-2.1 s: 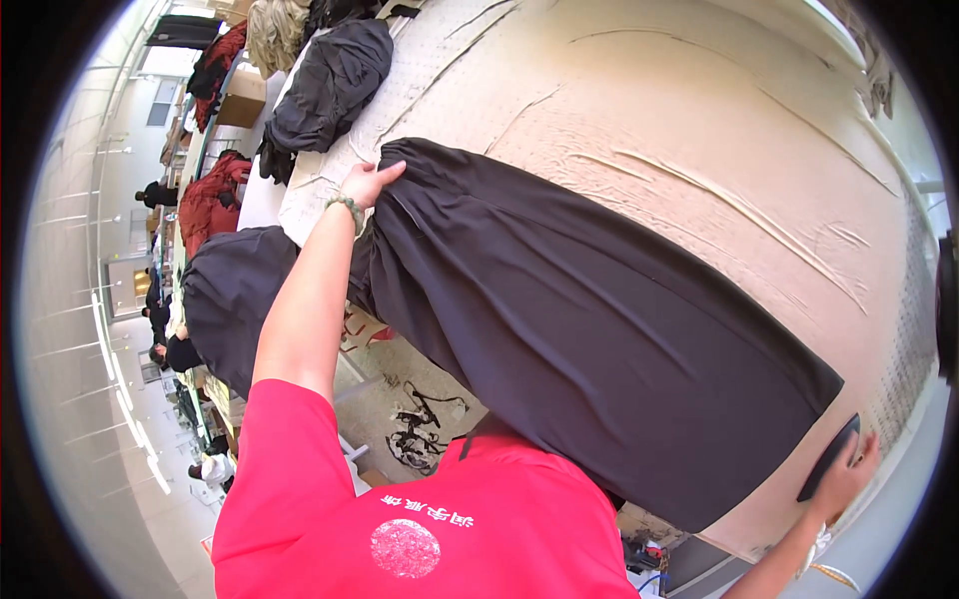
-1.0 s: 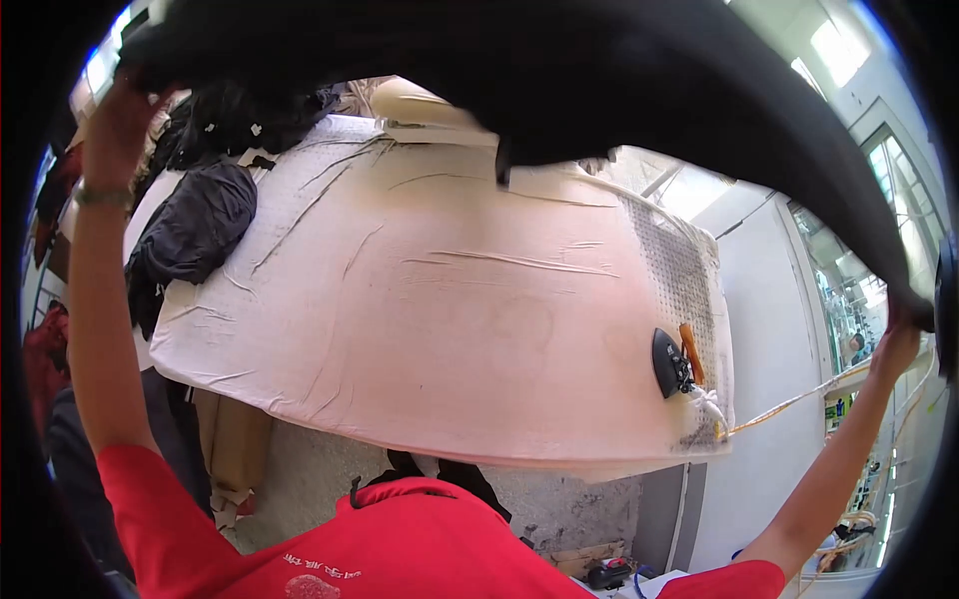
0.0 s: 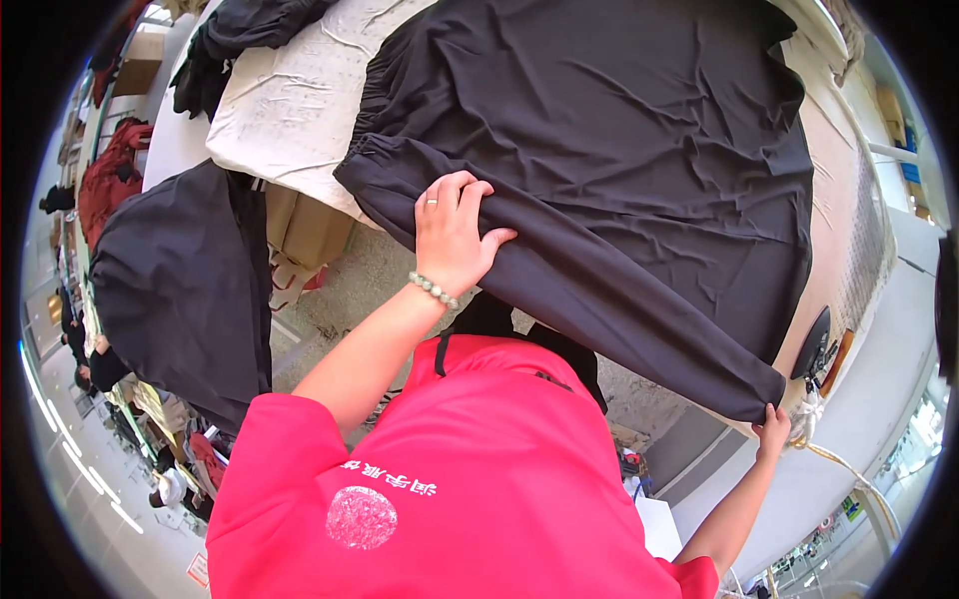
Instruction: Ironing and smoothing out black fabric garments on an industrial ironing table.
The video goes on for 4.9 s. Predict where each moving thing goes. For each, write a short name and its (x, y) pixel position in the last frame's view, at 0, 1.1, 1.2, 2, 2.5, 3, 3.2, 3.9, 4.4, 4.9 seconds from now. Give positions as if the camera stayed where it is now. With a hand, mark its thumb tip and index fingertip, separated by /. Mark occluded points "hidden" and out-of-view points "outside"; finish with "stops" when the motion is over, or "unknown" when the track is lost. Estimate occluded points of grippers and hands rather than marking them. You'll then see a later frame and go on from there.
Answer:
black skirt with elastic waistband: (599, 180) (633, 182) (630, 180) (661, 195) (713, 381) hidden (832, 125) (720, 172) (688, 189) (680, 195)
left hand: (508, 235)/(491, 190) (327, 193)/(315, 180) (322, 195)/(310, 185) (379, 156)/(390, 156) outside unknown
right hand: (769, 404)/(764, 406) (786, 284)/(795, 280) (787, 274)/(798, 269) (870, 379)/(865, 366) (833, 531)/(829, 523) (927, 390)/(920, 384) (871, 347)/(860, 347) (808, 344)/(800, 354) (770, 362)/(767, 367) (768, 361)/(771, 370)

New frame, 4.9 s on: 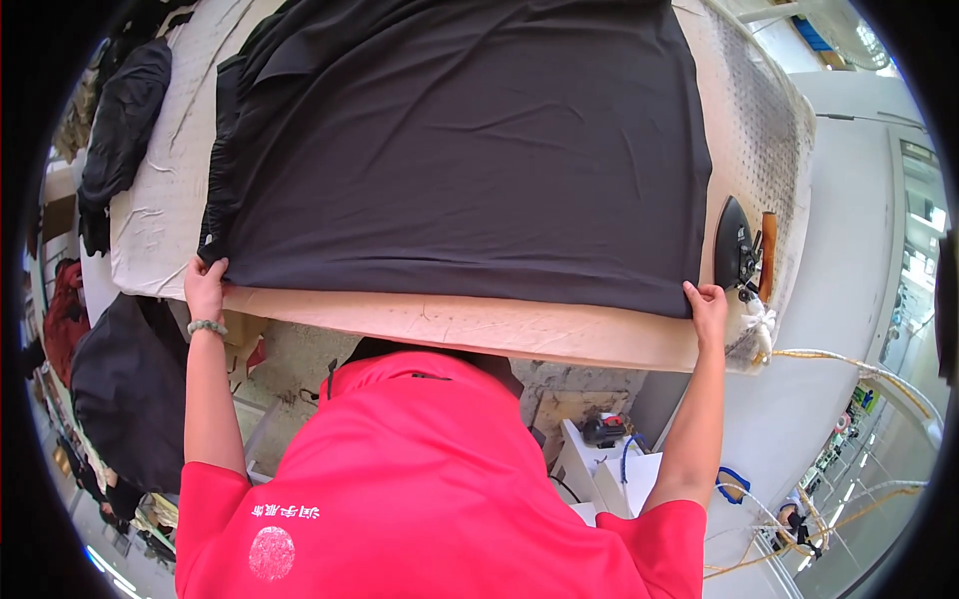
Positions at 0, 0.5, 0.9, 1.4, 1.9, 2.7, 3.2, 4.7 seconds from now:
black skirt with elastic waistband: (465, 157) (455, 165) (416, 166) (446, 151) (481, 158) (571, 208) stops
steam iron with wooden handle: (743, 249) (743, 249) (743, 249) (743, 249) (743, 249) (730, 245) (733, 233) (617, 262)
left hand: (221, 259)/(216, 257) (221, 272)/(211, 280) (209, 273)/(203, 292) (238, 260)/(228, 275) (237, 267)/(230, 274) (661, 320)/(675, 271) (678, 370)/(686, 346) (506, 312)/(503, 297)
right hand: (686, 282)/(695, 290) (701, 285)/(704, 304) (591, 263)/(615, 218) (273, 295)/(274, 275) (672, 291)/(690, 294) (742, 256)/(759, 240) (737, 231)/(743, 230) (629, 273)/(633, 252)

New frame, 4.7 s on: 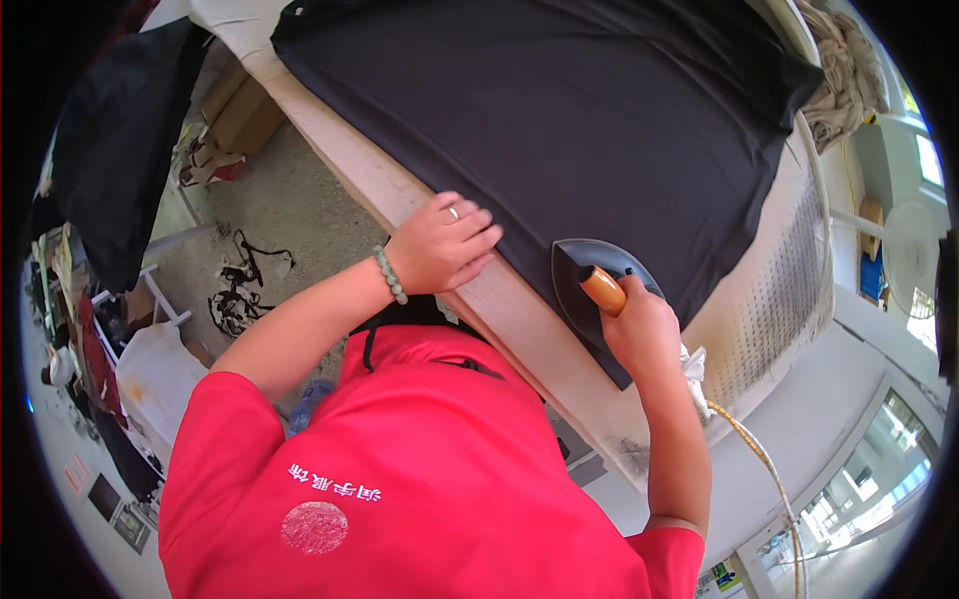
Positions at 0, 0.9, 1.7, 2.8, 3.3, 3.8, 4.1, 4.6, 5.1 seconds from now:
black skirt with elastic waistband: (562, 142) (562, 142) (512, 102) (507, 80) (549, 87) (349, 44) (77, 250) (125, 243) (221, 201)
steam iron with wooden handle: (602, 292) (314, 29) (674, 339) (667, 315) outside (662, 232) (688, 285) (601, 200) hidden
left hand: (477, 258)/(486, 241) (274, 34)/(276, 31) outside outside outside unknown
right hand: (608, 306)/(623, 293) (318, 72)/(348, 59) (715, 316)/(692, 346) (710, 300)/(686, 329) outside/(440, 26) (659, 210)/(677, 216) (692, 258)/(709, 250) (280, 147)/(271, 86) (102, 243)/(93, 242)

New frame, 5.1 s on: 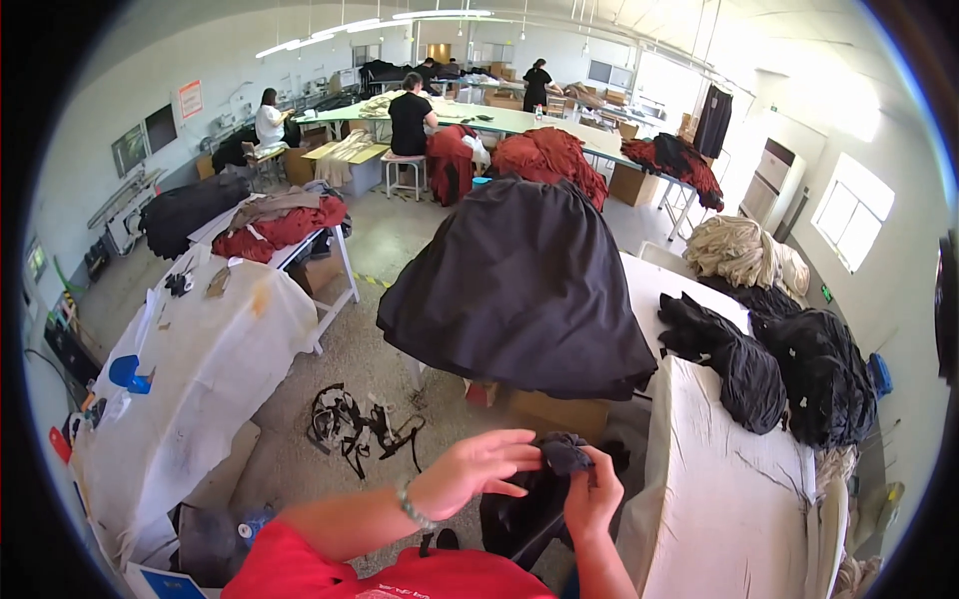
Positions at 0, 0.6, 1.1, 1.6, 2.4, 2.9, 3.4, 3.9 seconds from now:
black skirt with elastic waistband: (542, 494) (532, 454) (488, 422) (496, 464) (536, 473) (510, 456) (504, 380) (531, 269)
left hand: (521, 464)/(532, 435) (512, 467)/(503, 429) (460, 394)/(472, 394) (417, 425)/(437, 410) (455, 451)/(455, 442) (424, 379)/(422, 368) (376, 298)/(371, 300) (456, 138)/(444, 145)
right hand: (579, 465)/(579, 451) (539, 398)/(540, 393) (498, 370)/(512, 343) (573, 448)/(577, 434) (639, 484)/(627, 475) (645, 427)/(643, 418) (644, 356)/(648, 361) (669, 182)/(677, 186)

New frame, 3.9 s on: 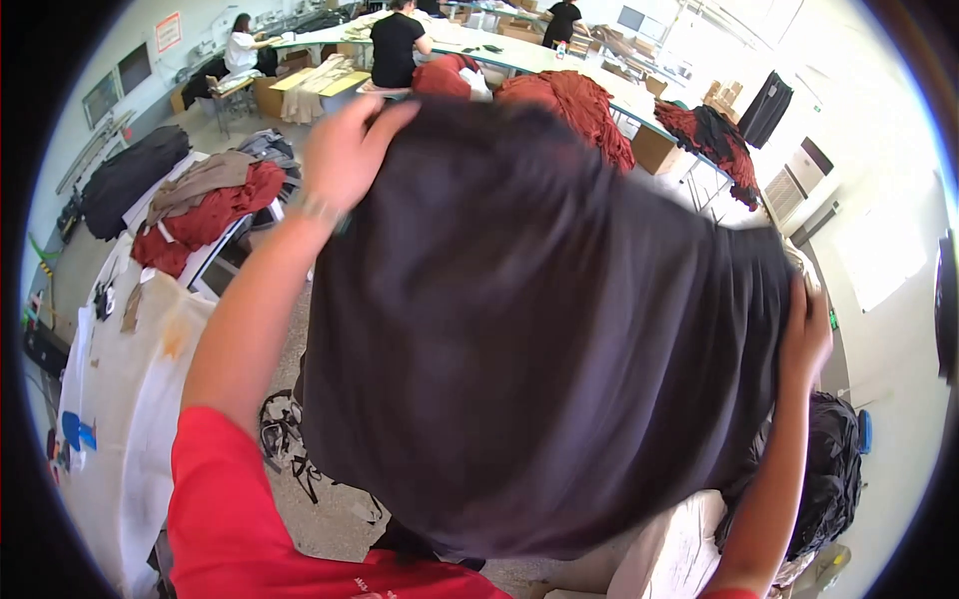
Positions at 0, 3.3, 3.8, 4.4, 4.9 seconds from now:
black skirt with elastic waistband: (532, 322) (576, 381) stops
black skirt with elastic waistband: hidden (786, 506) outside outside outside
right hand: (800, 300)/(802, 302) (777, 545)/(775, 544) unknown

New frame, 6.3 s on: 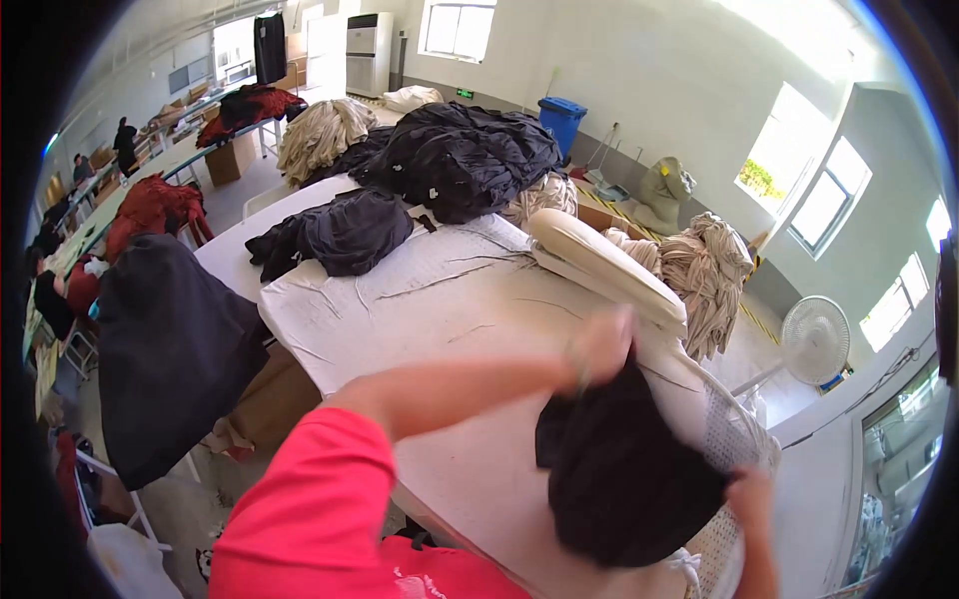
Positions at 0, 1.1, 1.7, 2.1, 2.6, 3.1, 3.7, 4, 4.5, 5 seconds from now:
steam iron with wooden handle: (662, 516) (662, 516) (662, 516) (662, 516) (662, 516) (662, 516) (647, 525) (626, 494) (561, 468) (554, 511)
black skirt with elastic waistband: (626, 464) (609, 298) (541, 405) (540, 407) (539, 420) (541, 429) (542, 439) (543, 443) (540, 431) (536, 418)
left hand: (631, 346)/(640, 354) (542, 171)/(555, 163) (454, 450)/(483, 446) (448, 442)/(469, 445) (444, 481)/(452, 480) (532, 504)/(529, 508) (529, 504)/(526, 518) (526, 508)/(525, 522) (529, 510)/(527, 525) (482, 465)/(479, 476)
right hand: (748, 482)/(741, 471) (782, 376)/(788, 347) (562, 519)/(566, 490) (565, 527)/(560, 502) (547, 543)/(550, 522) (540, 496)/(531, 481) (660, 520)/(669, 526) (636, 488)/(652, 486) (573, 475)/(577, 472) (567, 516)/(573, 501)

